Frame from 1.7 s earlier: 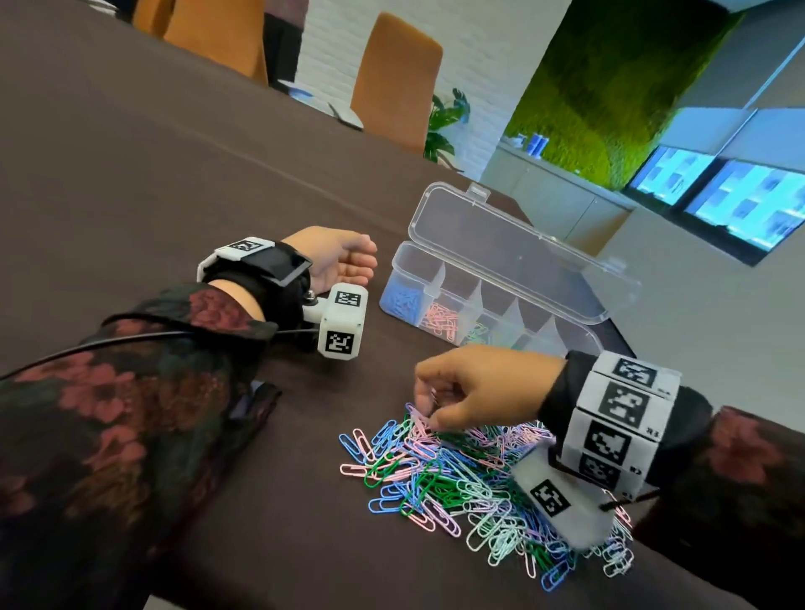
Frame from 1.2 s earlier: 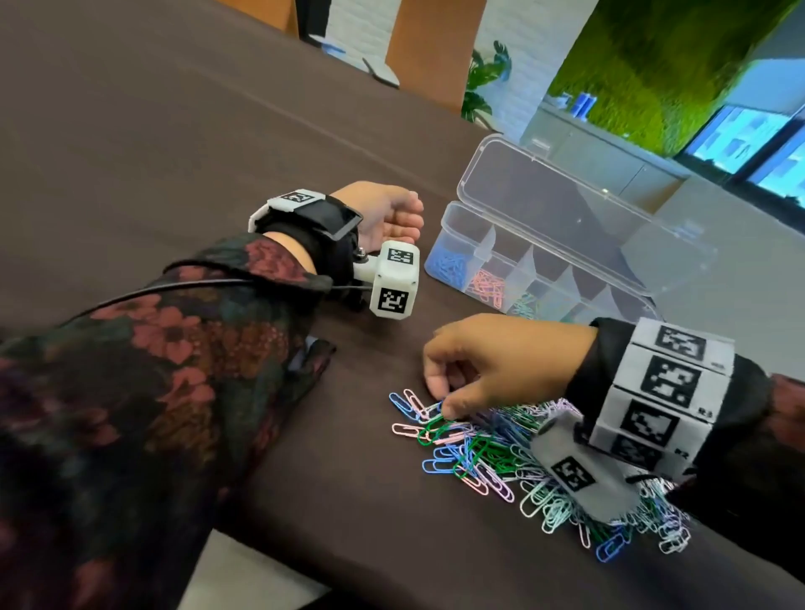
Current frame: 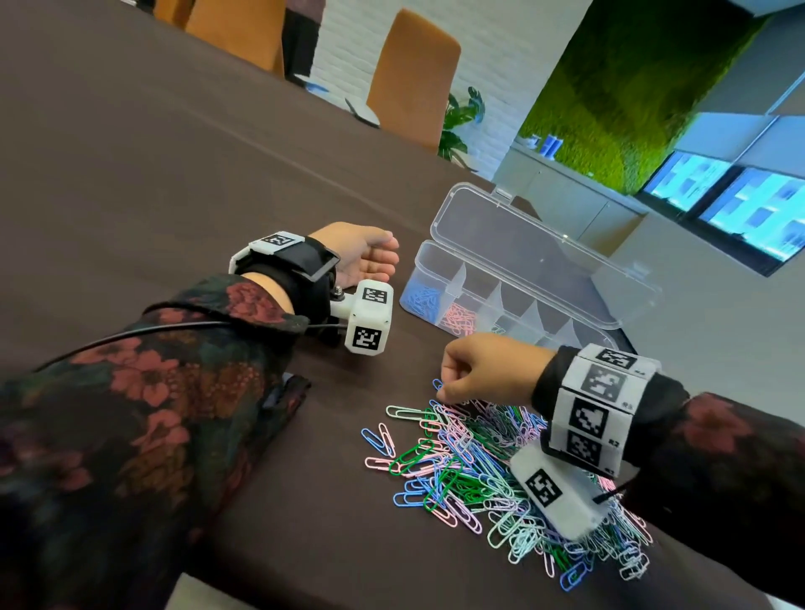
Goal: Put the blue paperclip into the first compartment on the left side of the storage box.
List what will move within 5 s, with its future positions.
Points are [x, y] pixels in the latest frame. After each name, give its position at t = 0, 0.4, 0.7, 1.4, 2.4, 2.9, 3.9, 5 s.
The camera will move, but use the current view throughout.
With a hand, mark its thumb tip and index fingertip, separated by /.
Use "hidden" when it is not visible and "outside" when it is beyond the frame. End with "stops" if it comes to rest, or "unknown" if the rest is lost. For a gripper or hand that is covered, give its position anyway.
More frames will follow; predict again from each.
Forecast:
blue paperclip: [374, 440] [374, 440] [374, 440] [453, 331] hidden hidden hidden hidden
blue paperclip: [438, 385] [458, 340] hidden hidden hidden hidden hidden hidden
right hand: [432, 391]/[452, 385] [454, 352]/[450, 335] [397, 387]/[401, 382] [454, 350]/[468, 333] [462, 357]/[478, 326] [425, 386]/[435, 383] [444, 403]/[452, 401] [442, 361]/[428, 350]

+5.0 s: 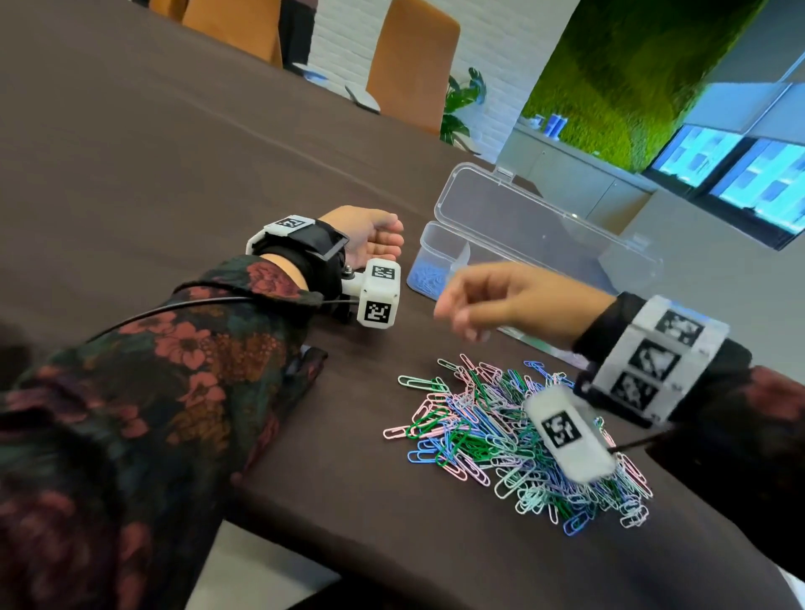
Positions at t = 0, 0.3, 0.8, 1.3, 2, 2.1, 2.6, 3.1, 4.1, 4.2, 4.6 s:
blue paperclip: [423, 455] [423, 455] [423, 455] [423, 455] [423, 455] [423, 455] [423, 455] [456, 341] hidden hidden hidden
blue paperclip: hidden hidden hidden [457, 422] [492, 331] [501, 323] hidden hidden hidden hidden hidden
blue paperclip: hidden hidden hidden hidden hidden hidden hidden hidden [428, 417] [427, 425] [482, 331]
right hand: [450, 331]/[436, 320] [429, 484]/[421, 445] [471, 393]/[436, 395] [450, 431]/[455, 409] [493, 338]/[505, 329] [499, 327]/[498, 312] [429, 422]/[431, 406] [460, 360]/[477, 342] [423, 419]/[426, 408] [422, 422]/[432, 416] [462, 322]/[463, 310]

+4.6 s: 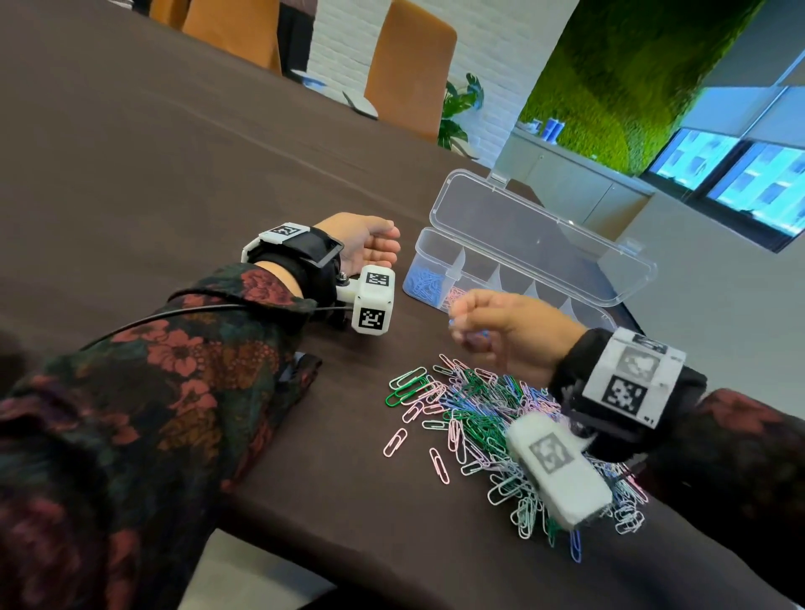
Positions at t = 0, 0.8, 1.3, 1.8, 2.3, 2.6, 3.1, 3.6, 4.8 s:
blue paperclip: [475, 337] [431, 329] [438, 341] hidden hidden hidden hidden hidden hidden
right hand: [456, 328]/[456, 316] [497, 244]/[486, 237] [435, 342]/[452, 338] [547, 342]/[542, 332] [534, 384]/[552, 385] [585, 375]/[607, 362] [558, 387]/[564, 384] [580, 354]/[582, 344] [549, 444]/[540, 441]

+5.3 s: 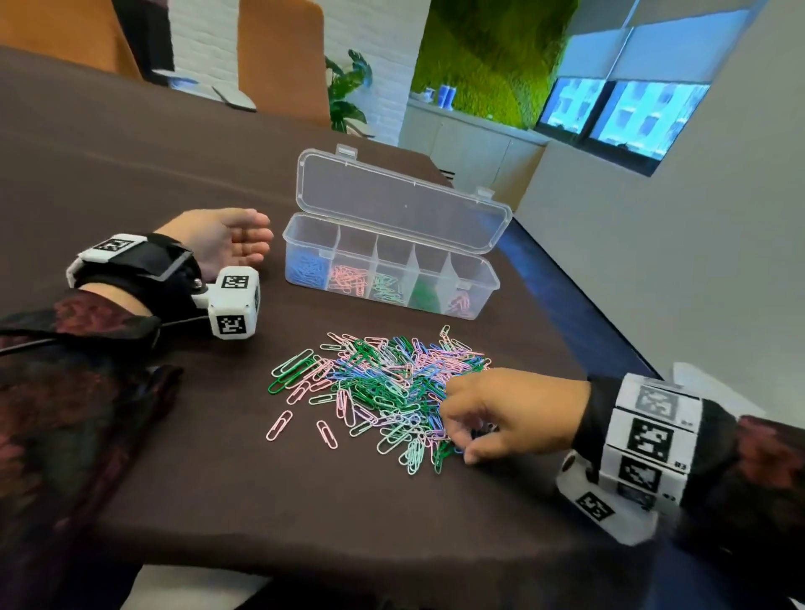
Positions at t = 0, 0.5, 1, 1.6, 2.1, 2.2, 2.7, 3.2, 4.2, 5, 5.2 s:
left hand: [258, 210]/[269, 220] [355, 346]/[366, 347] [431, 407]/[447, 412] [429, 429]/[438, 416] [442, 405]/[445, 400] [443, 399]/[444, 392] [420, 387]/[430, 378] [438, 410]/[438, 405] [398, 290]/[428, 341] [343, 161]/[340, 192] [347, 295]/[334, 300]
right hand: [458, 456]/[463, 444] [458, 324]/[451, 315] [468, 345]/[477, 345] [513, 377]/[520, 379] [506, 386]/[514, 386] [502, 383]/[510, 385] [463, 395]/[459, 383] [500, 379]/[497, 375] [463, 192]/[418, 230] [468, 314]/[457, 321] [443, 341]/[432, 335]

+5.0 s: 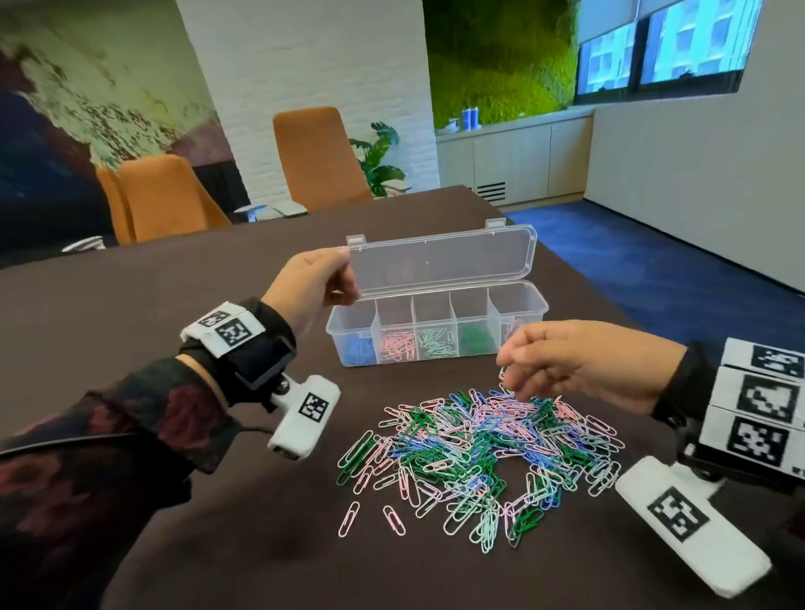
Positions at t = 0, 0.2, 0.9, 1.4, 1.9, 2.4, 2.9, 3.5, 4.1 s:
bunch of blue paperclips: hidden hidden hidden hidden [350, 401] hidden hidden [386, 388] hidden
left hand: [350, 254]/[353, 283] [379, 378]/[369, 386] [420, 444]/[416, 440] [384, 426]/[380, 423] [342, 426]/[368, 400] [407, 445]/[398, 436] [416, 440]/[408, 434] [392, 400]/[401, 388] [409, 440]/[425, 430]
right hand: [506, 359]/[497, 369] [487, 396]/[473, 393] [477, 439]/[488, 430] [421, 442]/[427, 427] [418, 449]/[428, 442] [440, 412]/[450, 402] [468, 413]/[474, 410] [478, 417]/[481, 410] [473, 383]/[456, 368]

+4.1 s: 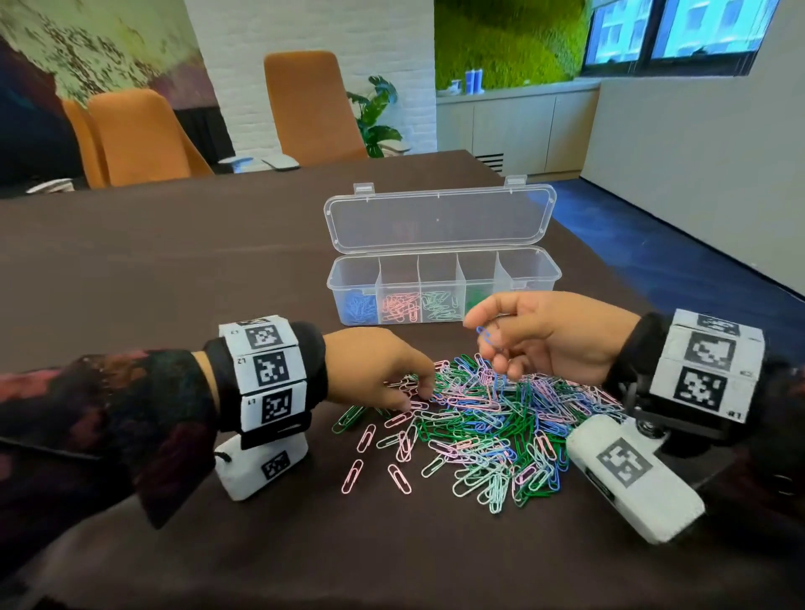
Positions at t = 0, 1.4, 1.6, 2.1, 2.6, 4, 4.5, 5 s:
bunch of blue paperclips: hidden hidden hidden hidden [418, 350] hidden hidden [400, 327]
bunch of blue paperclips: [485, 336] hidden hidden hidden hidden [554, 348] [554, 353] [494, 350]
left hand: [415, 401]/[431, 392] [457, 384]/[469, 362] [456, 384]/[467, 364] [456, 371]/[450, 374] [435, 348]/[443, 341] [499, 395]/[490, 384] [463, 367]/[457, 372] [414, 303]/[430, 311]
right hand: [487, 345]/[471, 329] [488, 412]/[496, 406] [509, 394]/[519, 396] [475, 408]/[471, 404] [481, 377]/[491, 369] [528, 315]/[525, 326] [528, 328]/[520, 332] [483, 306]/[468, 325]

